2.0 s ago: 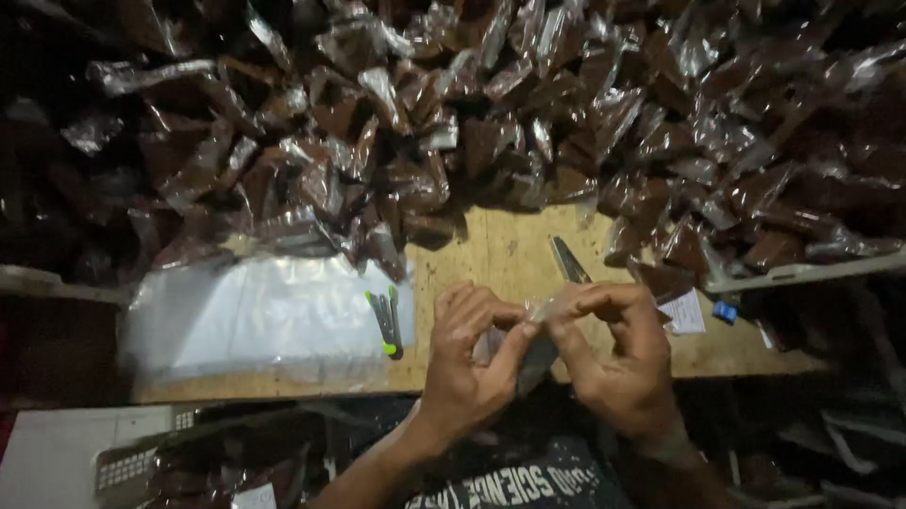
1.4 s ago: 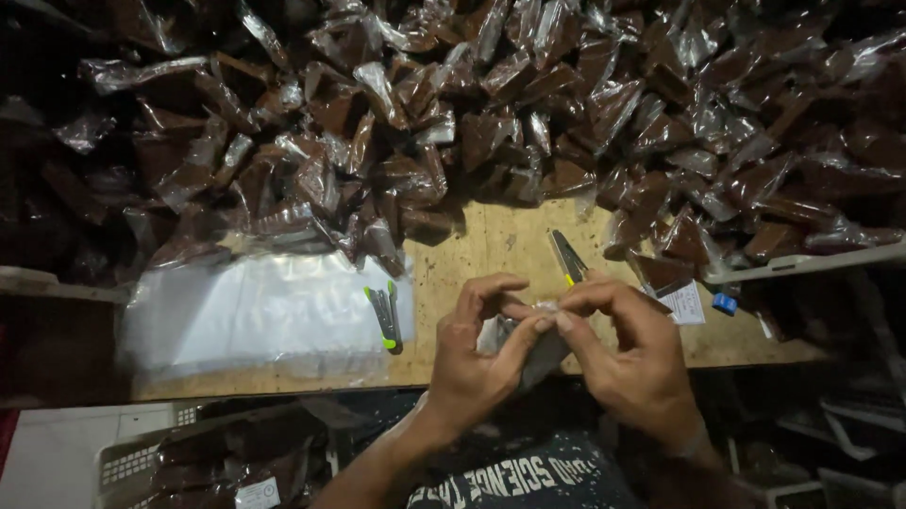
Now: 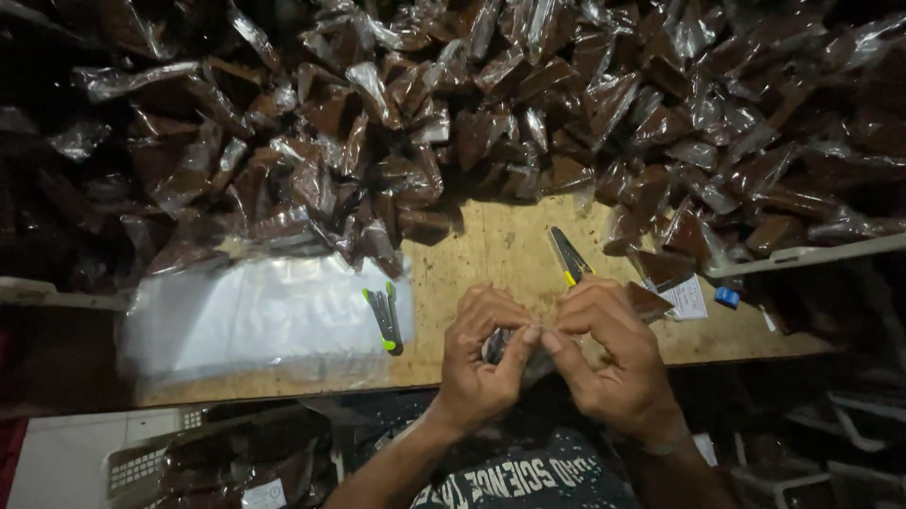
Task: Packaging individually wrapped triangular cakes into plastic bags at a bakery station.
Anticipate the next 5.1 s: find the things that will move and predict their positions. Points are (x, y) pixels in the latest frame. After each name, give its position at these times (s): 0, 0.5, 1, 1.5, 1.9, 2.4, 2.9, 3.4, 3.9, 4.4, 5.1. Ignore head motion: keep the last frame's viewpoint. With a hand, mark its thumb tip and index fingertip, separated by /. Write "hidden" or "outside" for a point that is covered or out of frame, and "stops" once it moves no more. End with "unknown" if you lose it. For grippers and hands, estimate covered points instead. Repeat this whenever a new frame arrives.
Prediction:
clear plastic bag filled with cakes: (524, 353) (527, 358) (503, 340) (513, 338) (540, 349) (540, 342) (522, 327) (604, 411) hidden hidden hidden
yellow-tipped stapler: (571, 256) (571, 256) (571, 256) (550, 263) (600, 313) (591, 284) (527, 243) (533, 248) stops
green-tipped stapler: (384, 318) (384, 318) (384, 318) (384, 318) (384, 318) (384, 318) (384, 318) (384, 318) (384, 318) (385, 290) (391, 284)
clear plastic bag: hidden hidden hidden hidden hidden hidden hidden hidden hidden (278, 328) (432, 257)
left hand: (532, 325)/(533, 334) (541, 333)/(534, 338) (488, 310)/(490, 313) (505, 313)/(506, 320) (553, 322)/(545, 325) (541, 316)/(533, 323) (512, 299)/(525, 290) (536, 351)/(542, 335) (355, 311)/(338, 310) (311, 350)/(291, 352) (460, 314)/(452, 317)
right hand: (547, 334)/(555, 339) (553, 333)/(554, 340) (508, 379)/(507, 283) (538, 257)/(547, 270) (610, 281)/(573, 298) (636, 217)/(597, 240) (549, 236)/(558, 241) (567, 361)/(539, 360) (498, 335)/(490, 316) (401, 318)/(406, 287) (451, 331)/(460, 286)

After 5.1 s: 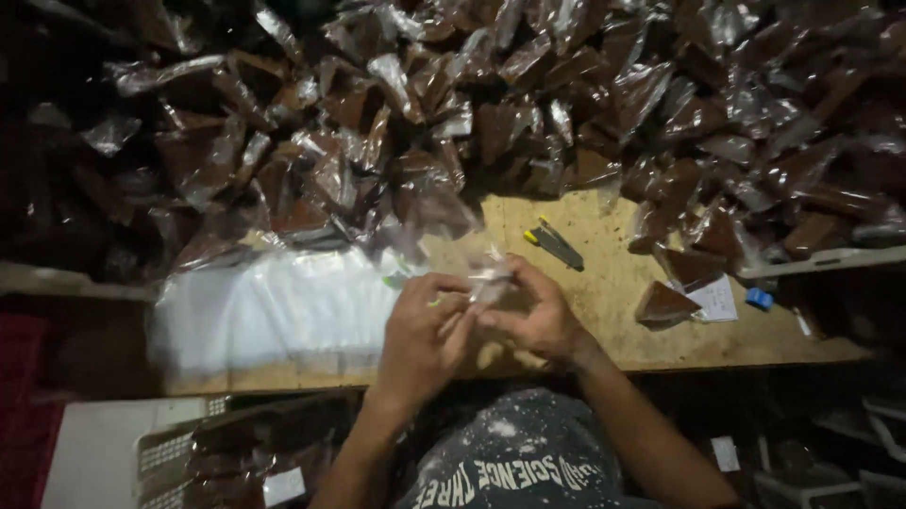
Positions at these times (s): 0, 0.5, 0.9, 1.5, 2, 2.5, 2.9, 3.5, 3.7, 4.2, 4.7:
yellow-tipped stapler: (555, 245) (555, 245) (555, 245) (555, 245) (555, 245) (555, 245) (555, 245) (555, 245) (555, 245) (526, 305) (605, 297)
clear plastic bag: (450, 252) (504, 279) (504, 262) (432, 288) (465, 265) (474, 266) (460, 256) (444, 268) (446, 264) (447, 271) (452, 278)
left hand: (478, 310)/(471, 313) (496, 295)/(488, 256) (501, 281)/(506, 278) (398, 241)/(394, 219) (503, 332)/(509, 308) (523, 324)/(494, 338) (507, 302)/(497, 313) (490, 309)/(497, 297) (492, 312)/(494, 311) (493, 320)/(501, 308) (488, 319)/(489, 304)
right hand: (469, 327)/(478, 282) (552, 318)/(573, 314) (554, 305)/(564, 279) (524, 329)/(522, 320) (519, 293)/(528, 272) (590, 101)/(638, 54) (571, 89)/(610, 72) (601, 206)/(602, 157) (580, 233)/(594, 201) (534, 293)/(522, 284) (602, 258)/(602, 245)

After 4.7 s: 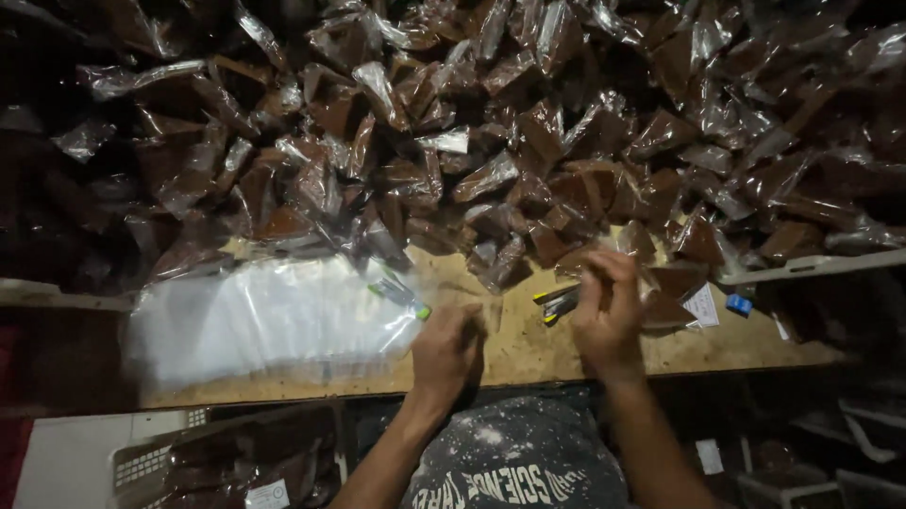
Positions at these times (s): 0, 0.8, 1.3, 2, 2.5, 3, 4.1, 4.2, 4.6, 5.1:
clear plastic bag: (442, 287) (448, 293) (446, 292) (444, 289) (445, 288) (446, 298) (449, 315) stops
wrapped triangular brown cake: hidden (510, 324) (512, 319) (512, 319) (512, 319) (512, 319) (508, 317) (506, 319) (558, 306) (524, 311)
wrapped triangular brown cake: (486, 178) (486, 178) (486, 178) (480, 177) (544, 228) (586, 270) (549, 298) (549, 298) (555, 293) (533, 300)
left hand: (478, 329)/(479, 313) (475, 352)/(483, 311) (483, 336)/(487, 296) (476, 336)/(481, 296) (461, 348)/(472, 296) (482, 346)/(468, 309) (486, 360)/(492, 308) (488, 356)/(493, 305) (490, 344)/(490, 319) (485, 358)/(490, 308)
right hand: (590, 268)/(591, 255) (514, 338)/(510, 285) (563, 222)/(565, 205) (490, 193)/(484, 149) (568, 209)/(541, 206) (582, 302)/(584, 274) (494, 341)/(517, 299) (496, 344)/(516, 297) (542, 326)/(567, 283) (524, 327)/(509, 299)

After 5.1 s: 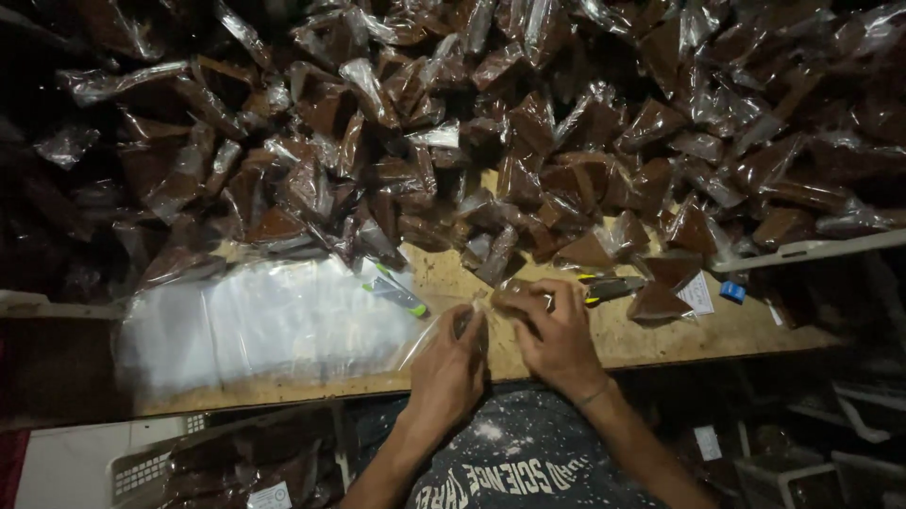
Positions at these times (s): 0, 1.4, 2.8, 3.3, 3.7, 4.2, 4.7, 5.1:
clear plastic bag: (439, 314) (442, 316) (446, 322) (449, 323) (458, 305) (462, 297) (466, 305) (470, 311)
wrapped triangular brown cake: (518, 305) (503, 335) (517, 339) (517, 335) (522, 320) (495, 311) (480, 310) (483, 316)
wrapped triangular brown cake: (527, 294) (511, 323) (523, 330) (526, 320) (529, 313) (500, 303) (484, 303) (487, 309)
left hand: (481, 354)/(484, 303) (485, 348)/(486, 298) (498, 348)/(513, 313) (502, 364)/(528, 332) (505, 333)/(500, 315) (508, 365)/(522, 353) (501, 356)/(480, 355) (502, 374)/(495, 378)
right hand: (519, 321)/(503, 294) (500, 347)/(504, 304) (511, 344)/(508, 311) (515, 342)/(515, 316) (510, 330)/(526, 300) (508, 324)/(522, 301) (490, 332)/(505, 307) (496, 339)/(498, 287)

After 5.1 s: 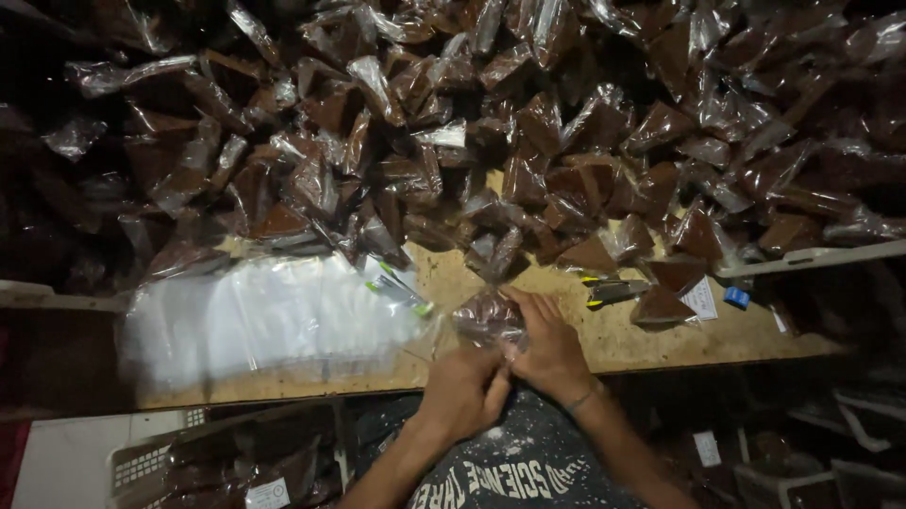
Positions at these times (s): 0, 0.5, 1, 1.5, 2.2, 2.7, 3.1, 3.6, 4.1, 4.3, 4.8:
clear plastic bag: (474, 311) (471, 306) (471, 310) (470, 311) (468, 300) (446, 279) (446, 281) (455, 286) stops
wrapped triangular brown cake: (487, 317) (481, 307) (479, 311) (478, 314) (479, 303) (470, 289) (467, 294) (465, 287) (481, 317) stops
wrapped triangular brown cake: (491, 310) (485, 300) (483, 304) (482, 307) (483, 296) (474, 284) (471, 288) (469, 281) (485, 312) (484, 317) (476, 301)
wrapped triangular brown cake: (504, 256) (504, 256) (504, 256) (504, 256) (504, 256) (507, 250) (512, 258) (525, 259) (559, 208) (559, 210) (517, 318)
wrapped triangular brown cake: hidden hidden (565, 188) (565, 188) (565, 188) (565, 188) (565, 188) (565, 188) (570, 178) (570, 186) (520, 301)
left hand: (505, 375)/(498, 379) (498, 387)/(488, 394) (506, 363)/(508, 360) (511, 365)/(513, 364) (511, 357)/(507, 349) (458, 339)/(456, 316) (477, 328)/(464, 294) (509, 342)/(490, 301) (471, 320)/(501, 300) (460, 319)/(481, 283) (460, 319)/(461, 294)
right hand: (500, 339)/(502, 288) (503, 327)/(509, 305) (492, 330)/(499, 303) (488, 335)/(497, 306) (492, 324)/(503, 298) (504, 259)/(513, 209) (530, 258)/(536, 257) (512, 262)/(521, 256) (562, 191)/(582, 157) (555, 198)/(569, 164) (526, 319)/(514, 290)

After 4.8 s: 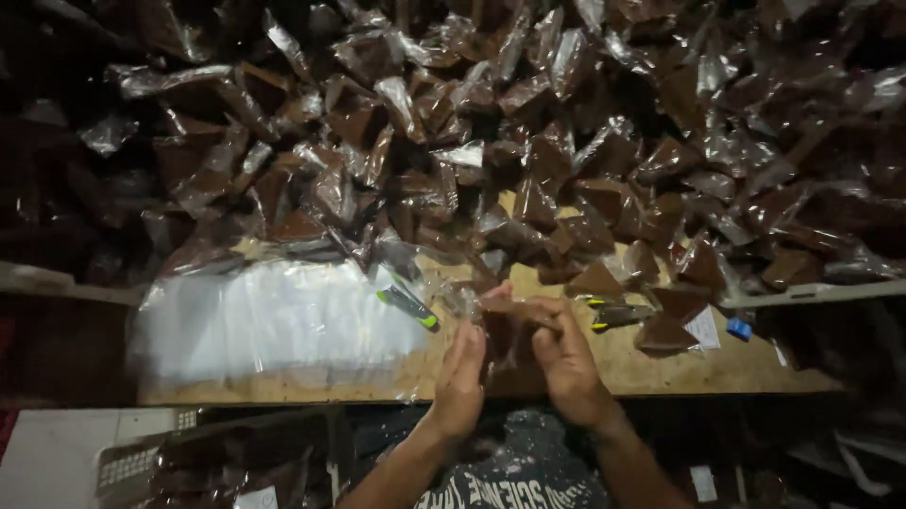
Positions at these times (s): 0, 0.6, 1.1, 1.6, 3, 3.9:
wrapped triangular brown cake: (495, 336) (477, 302) (476, 316) (475, 297) stops
wrapped triangular brown cake: (490, 314) (481, 297) (480, 310) (479, 291) stops
wrapped triangular brown cake: (529, 332) (545, 315) (544, 366) (499, 379) (493, 372) (485, 355)
wrapped triangular brown cake: (535, 315) (554, 301) (551, 344) (518, 365) (500, 357) (492, 341)
left hand: (474, 330)/(473, 307) (518, 365)/(506, 316) (471, 369)/(470, 332) (449, 370)/(439, 341) (456, 368)/(469, 336) (473, 376)/(463, 338)
right hand: (541, 333)/(529, 305) (527, 322)/(545, 287) (549, 392)/(557, 332) (507, 399)/(514, 347) (490, 386)/(491, 336) (497, 368)/(487, 335)

